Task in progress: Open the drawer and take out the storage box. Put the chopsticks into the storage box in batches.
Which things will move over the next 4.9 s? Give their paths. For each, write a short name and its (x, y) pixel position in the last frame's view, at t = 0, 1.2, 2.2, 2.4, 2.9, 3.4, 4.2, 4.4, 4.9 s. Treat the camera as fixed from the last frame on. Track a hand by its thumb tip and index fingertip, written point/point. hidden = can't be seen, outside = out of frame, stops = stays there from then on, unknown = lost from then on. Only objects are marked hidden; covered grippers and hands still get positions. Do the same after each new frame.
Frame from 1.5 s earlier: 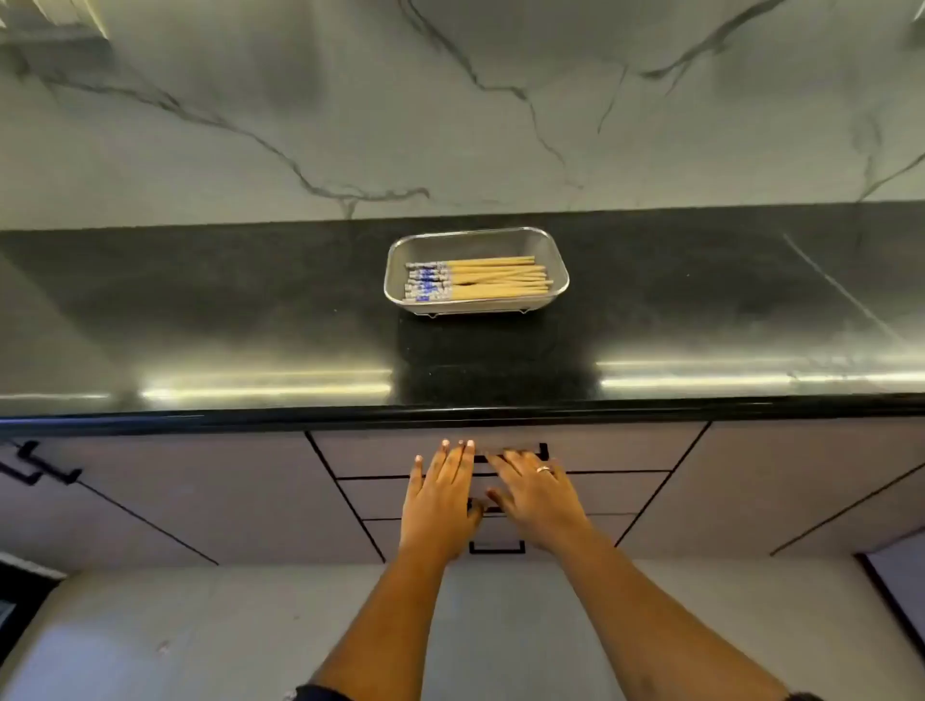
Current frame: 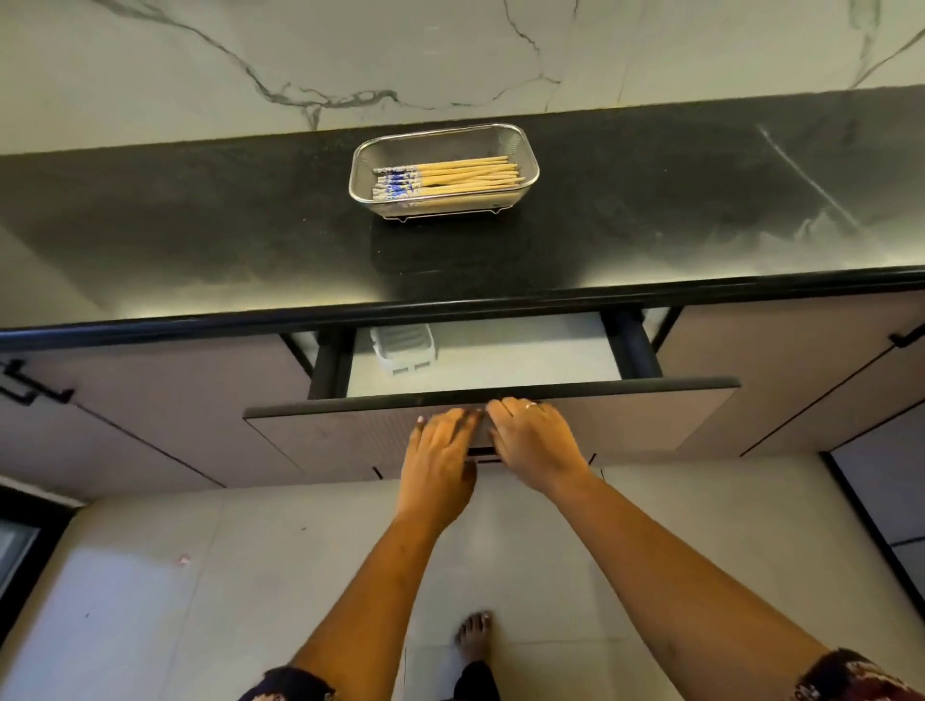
wide drawer with white interior: (488, 379) (500, 481) (553, 477) stops
white slotted plastic storage box: (403, 344) (403, 344) (402, 463) (412, 459) (406, 461) (425, 473) (456, 476) stops
left hand: (472, 457)/(476, 411) (421, 617)/(400, 616) (272, 566)/(293, 546) (304, 530)/(314, 501) (342, 503)/(329, 442) (308, 523)/(328, 471) (221, 266)/(238, 258) (263, 230)/(276, 223) (335, 166)/(346, 162)
right hand: (491, 425)/(488, 413) (468, 625)/(505, 625) (369, 594)/(416, 556) (394, 549)/(449, 511) (404, 528)/(407, 483) (368, 536)/(395, 494) (259, 296)/(283, 276) (296, 249)/(316, 235) (392, 164)/(411, 172)

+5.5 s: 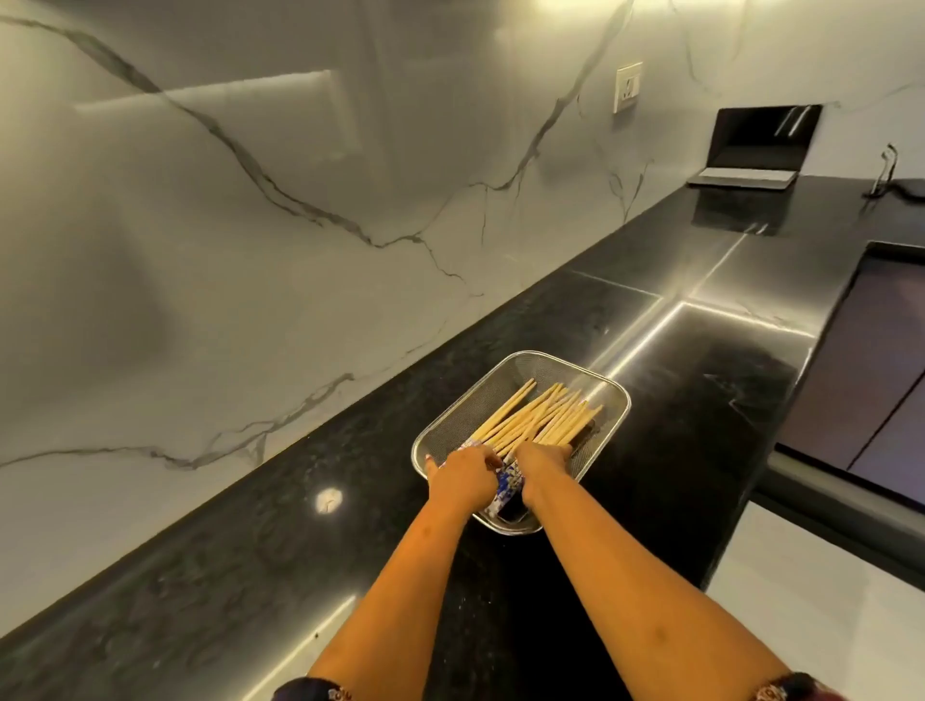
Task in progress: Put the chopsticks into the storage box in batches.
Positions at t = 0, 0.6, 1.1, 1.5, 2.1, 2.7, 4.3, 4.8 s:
bunch of blue-patterned wooden chopsticks: (538, 438) (525, 435) (532, 486) (549, 549) (578, 573) (596, 614) outside outside
left hand: (486, 472)/(502, 459) (486, 463)/(504, 453) (502, 425)/(528, 437) (497, 441)/(507, 424) (534, 472)/(534, 450) (561, 504)/(570, 495) outside outside
right hand: (521, 458)/(556, 450) (507, 450)/(514, 442) (500, 484)/(485, 473) (534, 536)/(510, 530) (650, 533)/(581, 546) (661, 563)/(587, 565) outside outside

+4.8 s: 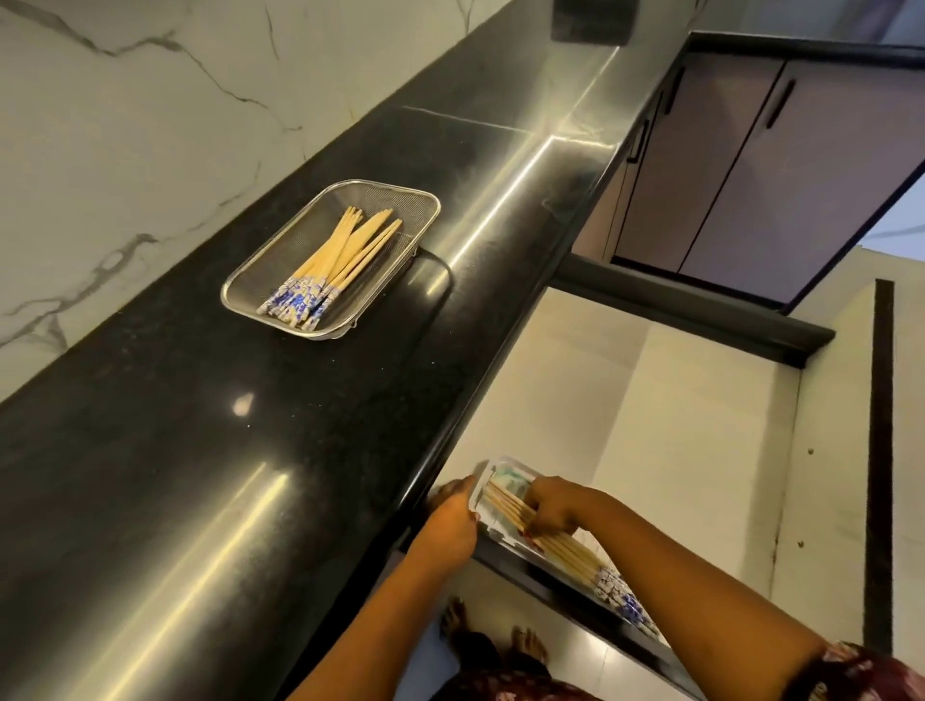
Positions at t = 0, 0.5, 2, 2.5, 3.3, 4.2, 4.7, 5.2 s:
bunch of blue-patterned wooden chopsticks: (571, 554) (559, 548) (526, 527) stops
left hand: (472, 508)/(476, 467) (478, 513)/(478, 485) (405, 367)/(386, 320) (252, 295)/(258, 273) (291, 231)/(308, 232) (317, 269)/(335, 265) (300, 235)/(313, 228) (319, 255)/(324, 255)
right hand: (522, 534)/(527, 518) (524, 534)/(523, 516) (448, 341)/(439, 345) (306, 258)/(325, 246) (317, 271)/(342, 272) (346, 266)/(325, 265) (340, 260)/(322, 254) (312, 270)/(293, 261)

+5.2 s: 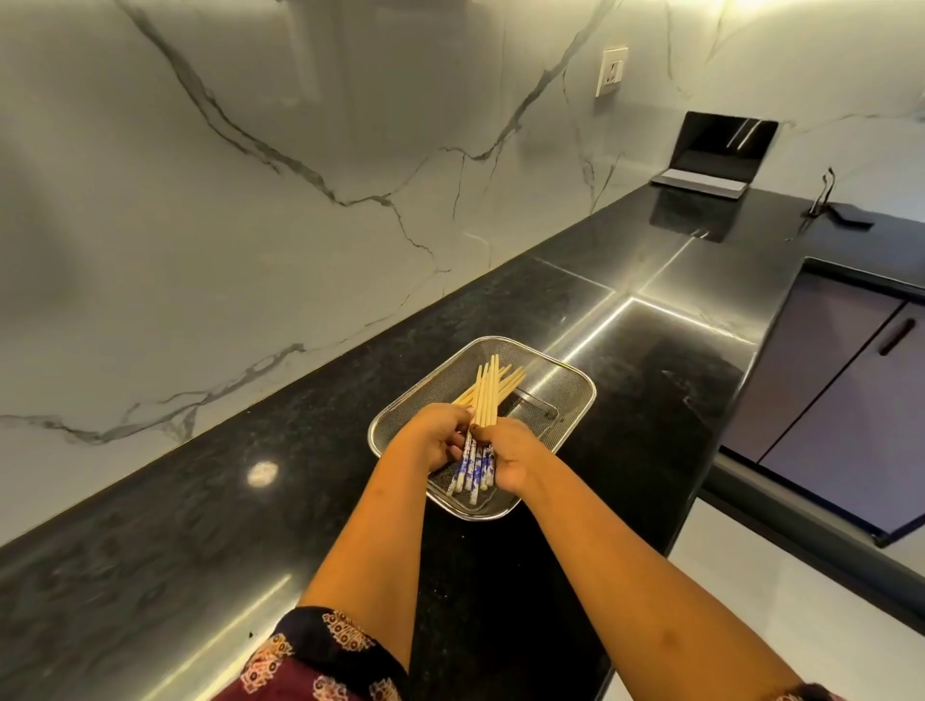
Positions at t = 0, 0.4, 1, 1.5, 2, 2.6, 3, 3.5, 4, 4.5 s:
bunch of blue-patterned wooden chopsticks: (483, 426) (478, 425) (485, 412) (514, 423) (549, 463) (581, 526) (640, 620) outside outside outside
left hand: (471, 417)/(479, 420) (479, 396)/(494, 401) (484, 384)/(492, 376) (527, 408)/(535, 398) (561, 448)/(569, 438) (604, 520)/(612, 500) (654, 608)/(668, 582) outside outside outside
right hand: (467, 436)/(454, 424) (472, 441)/(454, 439) (579, 416)/(522, 429) (631, 429)/(562, 434) (682, 467)/(609, 472) (659, 508)/(631, 515) (619, 582)/(613, 601) outside outside outside

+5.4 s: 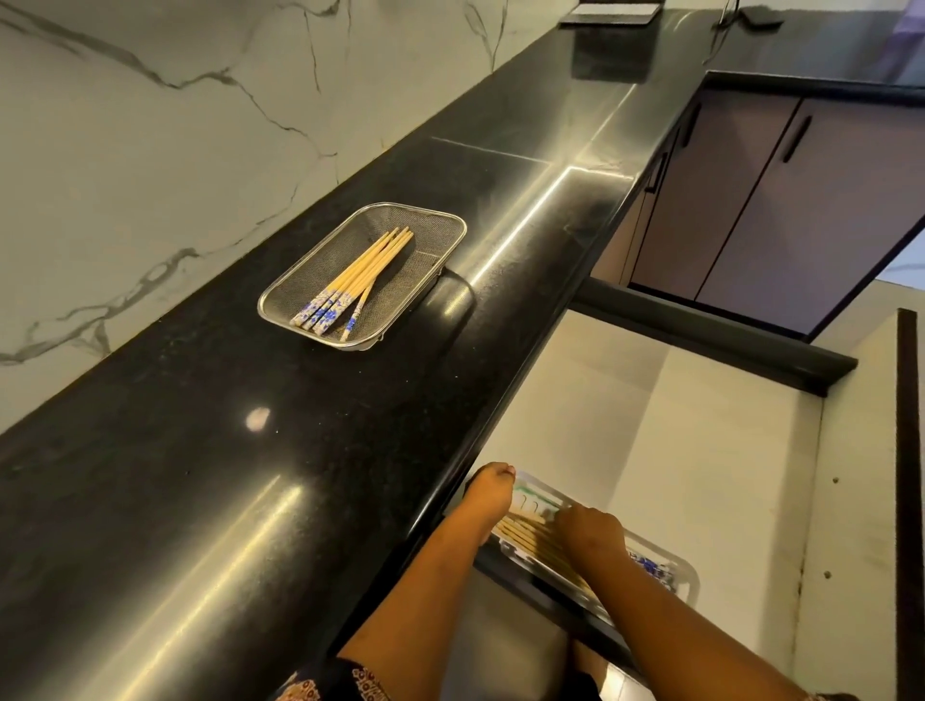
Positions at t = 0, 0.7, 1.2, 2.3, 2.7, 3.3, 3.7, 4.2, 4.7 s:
bunch of blue-patterned wooden chopsticks: hidden hidden hidden hidden hidden (352, 276) (352, 274) (336, 263) (273, 261)
left hand: (508, 472)/(512, 465) (508, 486)/(516, 481) (515, 484)/(516, 475) (269, 305)/(285, 296) (290, 280)/(305, 278) (318, 285)/(330, 283) (316, 282)/(331, 283) (314, 264)/(333, 271) (262, 240)/(267, 228)
right hand: (556, 535)/(555, 519) (579, 555)/(575, 533) (549, 552)/(554, 537) (337, 298)/(335, 301) (347, 296)/(352, 298) (344, 291)/(350, 295) (351, 289)/(337, 285) (312, 276)/(308, 269) (290, 273)/(280, 285)

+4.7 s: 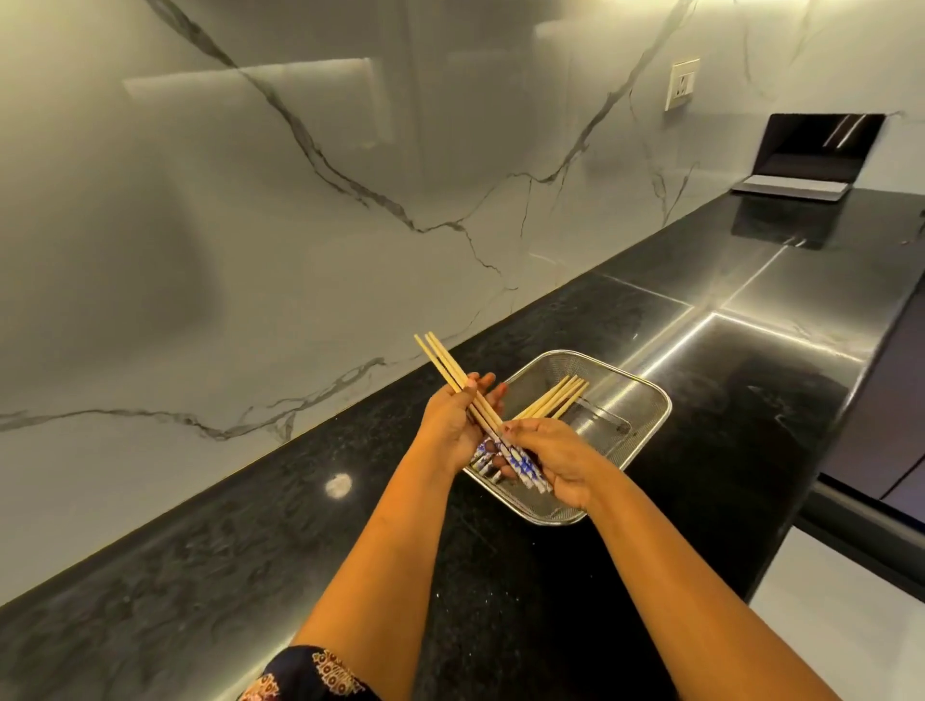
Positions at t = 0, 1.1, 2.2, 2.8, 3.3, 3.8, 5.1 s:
bunch of blue-patterned wooden chopsticks: (483, 411) (549, 509) outside outside outside outside hidden
left hand: (475, 385)/(484, 377) (556, 486)/(574, 475) outside/(685, 694) outside outside outside (532, 507)/(536, 489)
right hand: (499, 429)/(485, 437) (657, 496)/(608, 502) outside outside outside outside (563, 505)/(556, 503)

